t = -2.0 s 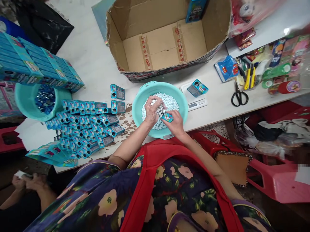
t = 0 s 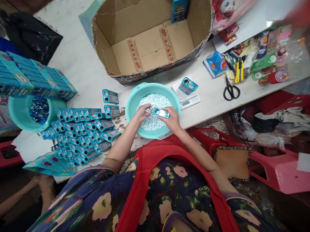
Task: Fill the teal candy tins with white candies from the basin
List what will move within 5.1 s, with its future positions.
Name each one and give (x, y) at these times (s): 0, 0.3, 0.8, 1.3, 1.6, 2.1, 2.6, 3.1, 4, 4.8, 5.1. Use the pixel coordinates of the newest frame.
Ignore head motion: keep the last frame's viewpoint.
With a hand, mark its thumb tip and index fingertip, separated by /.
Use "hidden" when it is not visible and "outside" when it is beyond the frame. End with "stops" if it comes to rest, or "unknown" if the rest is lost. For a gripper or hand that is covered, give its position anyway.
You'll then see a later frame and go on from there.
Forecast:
teal candy tin: (161, 113) (164, 116) (189, 119) (194, 120) (196, 124) (196, 123) (198, 121) (195, 92) (191, 84) stops
teal candy tin: (188, 86) (188, 86) (188, 86) (188, 86) (188, 86) (188, 86) (188, 85) (123, 76) (121, 97) stops
left hand: (156, 106)/(156, 108) (160, 104)/(159, 103) (194, 85)/(192, 84) (193, 77)/(188, 78) (163, 99)/(165, 97) (190, 87)/(187, 87) (192, 88)/(190, 86) (125, 91)/(124, 98) (159, 107)/(156, 110) (193, 83)/(195, 85) (194, 47)/(197, 45)
right hand: (164, 119)/(167, 113) (166, 123)/(169, 115) (189, 125)/(195, 118) (194, 125)/(201, 119) (196, 129)/(202, 123) (197, 128)/(202, 122) (199, 126)/(205, 121) (196, 97)/(203, 91) (212, 113)/(217, 111) (212, 117)/(214, 116) (212, 117)/(213, 115)

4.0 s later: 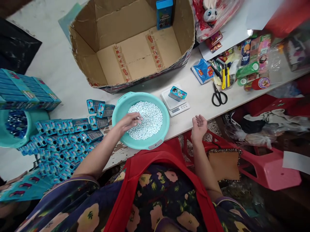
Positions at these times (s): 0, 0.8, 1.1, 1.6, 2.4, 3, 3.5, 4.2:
teal candy tin: (164, 14) (164, 14) (164, 14) (167, 16) (178, 134) (181, 133) (187, 131) (191, 132)
left hand: (147, 118)/(144, 121) (179, 93)/(182, 94) (177, 59)/(181, 56) (172, 29)/(162, 12) (155, 117)/(153, 117) (151, 118)/(150, 121) (178, 92)/(180, 94) (182, 99)/(190, 92)
right hand: (200, 121)/(206, 119) (200, 125)/(203, 123) (201, 125)/(203, 122) (212, 128)/(213, 128) (177, 142)/(184, 133) (181, 139)/(189, 132) (187, 136)/(193, 132) (192, 137)/(197, 132)

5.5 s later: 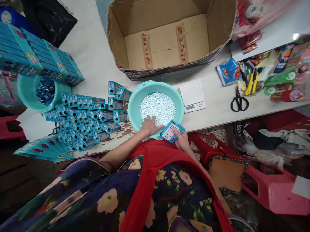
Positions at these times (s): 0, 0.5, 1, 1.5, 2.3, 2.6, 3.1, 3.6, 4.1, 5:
teal candy tin: (172, 131) (183, 126) (175, 118) (170, 118) (169, 115) (168, 114) (168, 116) (182, 110) (179, 109) (163, 115)
left hand: (167, 127)/(160, 120) (177, 120)/(175, 119) (167, 100)/(169, 105) (169, 98)/(167, 101) (167, 97)/(166, 102) (167, 97)/(167, 102) (167, 100)/(169, 104) (177, 102)/(177, 98) (169, 129)/(169, 127) (158, 100)/(156, 100)
right hand: (179, 132)/(180, 130) (185, 132)/(192, 126) (176, 124)/(183, 119) (171, 122)/(173, 117) (167, 121)/(171, 115) (167, 120)/(171, 114) (167, 120)/(170, 114) (186, 114)/(194, 110) (181, 112)/(189, 108) (162, 120)/(166, 114)

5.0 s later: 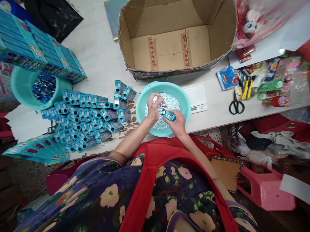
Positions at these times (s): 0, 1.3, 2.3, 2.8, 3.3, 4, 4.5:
teal candy tin: (168, 115) (171, 114) (176, 110) (199, 91) (198, 91) (199, 91) (200, 100)
left hand: (169, 99)/(165, 100) (171, 95)/(174, 103) (164, 109)/(164, 105) (171, 103)/(170, 102) (169, 112)/(169, 111) (174, 110)/(173, 109) (160, 121)/(161, 123)
right hand: (169, 119)/(173, 114) (172, 119)/(175, 113) (180, 117)/(185, 108) (205, 97)/(214, 91) (203, 129)/(205, 129) (202, 98)/(210, 92) (203, 108)/(211, 101)

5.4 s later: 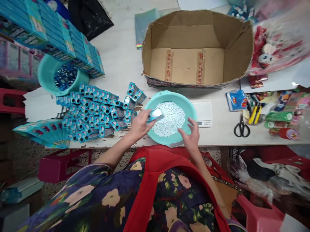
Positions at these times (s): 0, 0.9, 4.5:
teal candy tin: (155, 115) (135, 111) hidden
open cardboard box: (195, 52) (190, 58) (84, 211)
left hand: (160, 123)/(160, 114) (152, 138)/(150, 132) outside
right hand: (185, 131)/(194, 122) (203, 78)/(198, 78) (93, 196)/(100, 187)

